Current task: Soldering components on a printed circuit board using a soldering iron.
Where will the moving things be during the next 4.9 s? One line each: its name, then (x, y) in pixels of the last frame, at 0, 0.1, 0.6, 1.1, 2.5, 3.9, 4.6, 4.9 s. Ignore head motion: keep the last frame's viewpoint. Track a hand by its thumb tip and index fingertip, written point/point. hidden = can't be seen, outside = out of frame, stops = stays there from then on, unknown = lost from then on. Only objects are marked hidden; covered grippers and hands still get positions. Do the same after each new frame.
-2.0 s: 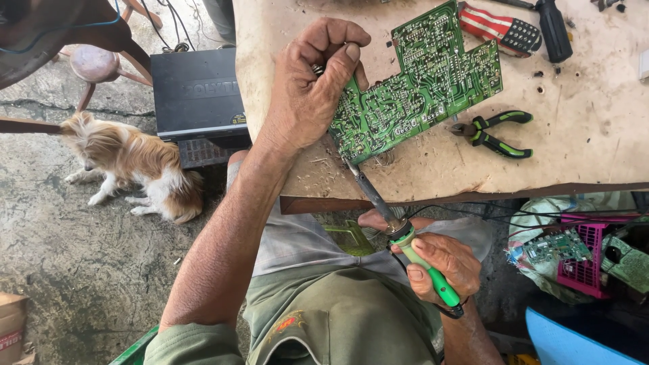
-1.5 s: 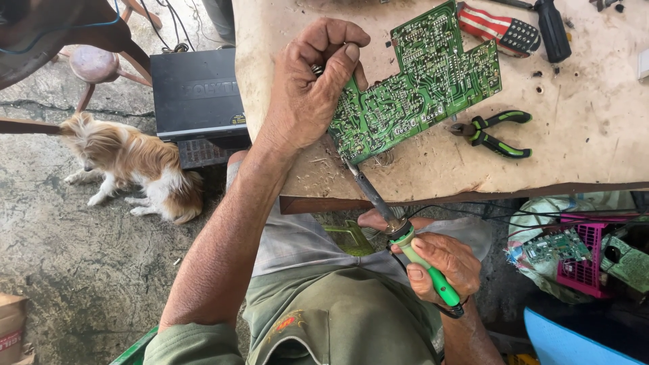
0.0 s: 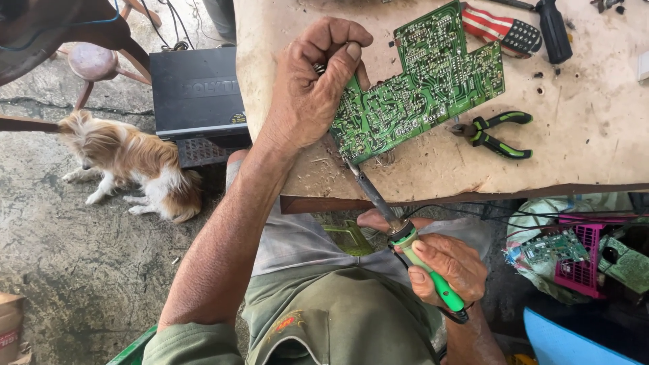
green printed circuit board: (420, 94) (421, 95) (422, 94) (419, 95) (409, 90) (424, 85) (339, 99) (337, 92)
green-handled soldering iron: (406, 238) (407, 239) (404, 236) (408, 242) (397, 239) (468, 254) (439, 256) (440, 262)
left hand: (356, 45)/(370, 42) (355, 46)/(370, 43) (356, 45)/(371, 44) (356, 45)/(370, 42) (347, 43)/(369, 42) (383, 14)/(379, 31) (355, 186)/(329, 137) (351, 179)/(325, 143)
right hand: (411, 271)/(418, 246) (411, 269)/(418, 246) (411, 270)/(418, 246) (416, 277)/(424, 251) (401, 272)/(411, 252) (482, 273)/(459, 255) (440, 291)/(458, 268) (439, 296)/(455, 273)

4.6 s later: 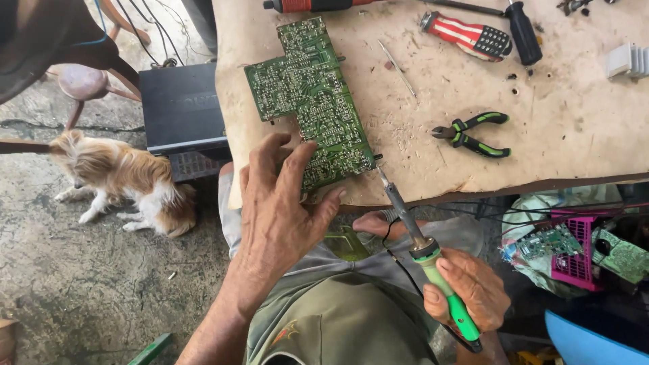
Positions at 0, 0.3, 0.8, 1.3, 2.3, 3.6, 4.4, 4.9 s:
green-handled soldering iron: (427, 254) (428, 261) (430, 262) (431, 266) (430, 262) (429, 258) (435, 265) (448, 255)
left hand: (339, 190)/(311, 144) (335, 184)/(307, 150) (348, 185)/(316, 157) stops
right hand: (429, 289)/(445, 265) (429, 294)/(442, 270) (431, 295)/(444, 270) (432, 301)/(446, 276) (431, 299)/(444, 273) (430, 294)/(443, 268) (439, 306)/(449, 275) (458, 286)/(464, 260)

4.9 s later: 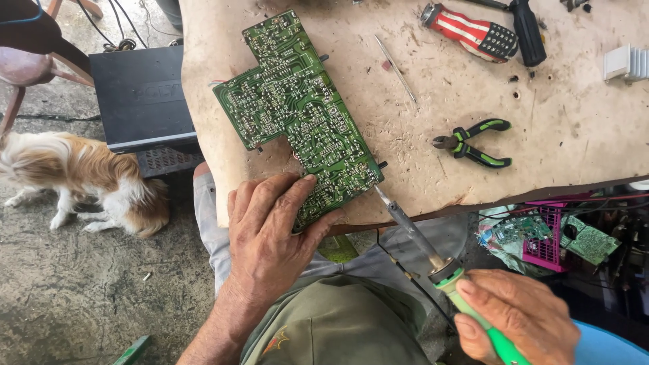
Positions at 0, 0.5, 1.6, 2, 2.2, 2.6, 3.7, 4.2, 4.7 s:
green-handled soldering iron: (448, 277) (472, 261) (498, 242) (482, 247) (486, 245) (489, 239) (476, 252) (467, 265) (462, 241)
right hand: (459, 311)/(465, 283) (496, 303)/(492, 258) (546, 282)/(517, 228) (508, 283)/(499, 234) (512, 272)/(527, 257) (487, 243)/(469, 176) (491, 293)/(481, 244) (476, 302)/(462, 273) (466, 286)/(463, 240)

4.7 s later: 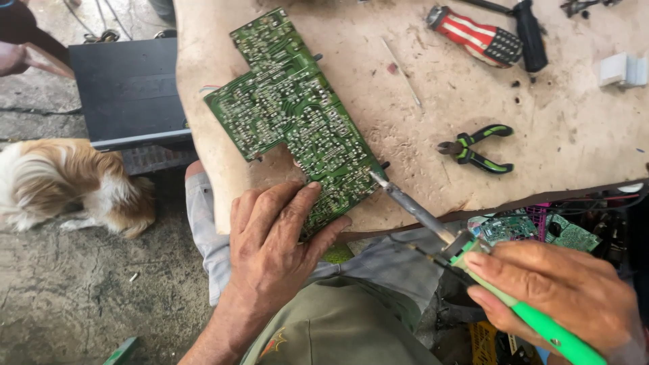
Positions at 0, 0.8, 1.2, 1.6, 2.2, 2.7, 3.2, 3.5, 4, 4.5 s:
green printed circuit board: (300, 117) (333, 150) (335, 154) (333, 155) (329, 143) (337, 164) (329, 168) (321, 168) (326, 180) (320, 182)
green-handled soldering iron: (467, 252) (434, 275) (434, 283) (443, 294) (440, 292) (432, 277) (439, 287) (440, 289) (444, 247) (436, 230)
left hand: (344, 219)/(313, 188) (367, 235)/(333, 198) (366, 239)/(334, 198) (364, 239)/(333, 203) (367, 233)/(338, 208) (397, 280)/(366, 214) (346, 265)/(406, 192) (346, 269)/(406, 164) (405, 237)/(379, 126) (399, 235)/(374, 120)
right hand: (469, 296)/(469, 252) (421, 310)/(454, 296) (421, 315)/(449, 301) (431, 325)/(461, 311) (438, 320)/(456, 302) (426, 311)/(449, 289) (436, 323)/(461, 299) (434, 328)/(461, 300) (443, 282)/(459, 255) (434, 261)/(449, 233)

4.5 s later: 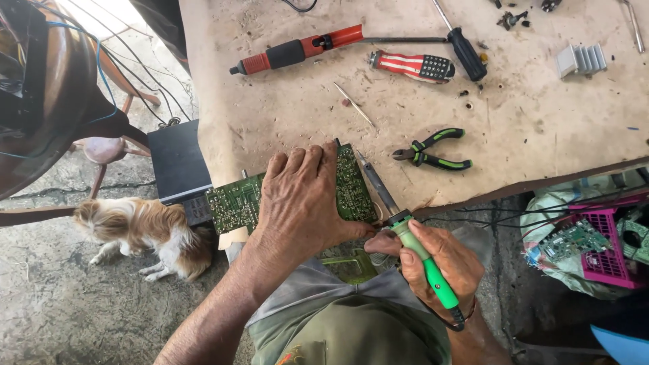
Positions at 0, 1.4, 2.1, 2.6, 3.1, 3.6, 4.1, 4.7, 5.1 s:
right hand: (406, 255)/(416, 227) (399, 266)/(412, 239) (402, 265)/(413, 238) (400, 262)/(411, 235) (402, 260)/(411, 232) (402, 259)/(411, 232) (401, 258)/(408, 231) (407, 259)/(416, 232) (400, 256)/(415, 229)

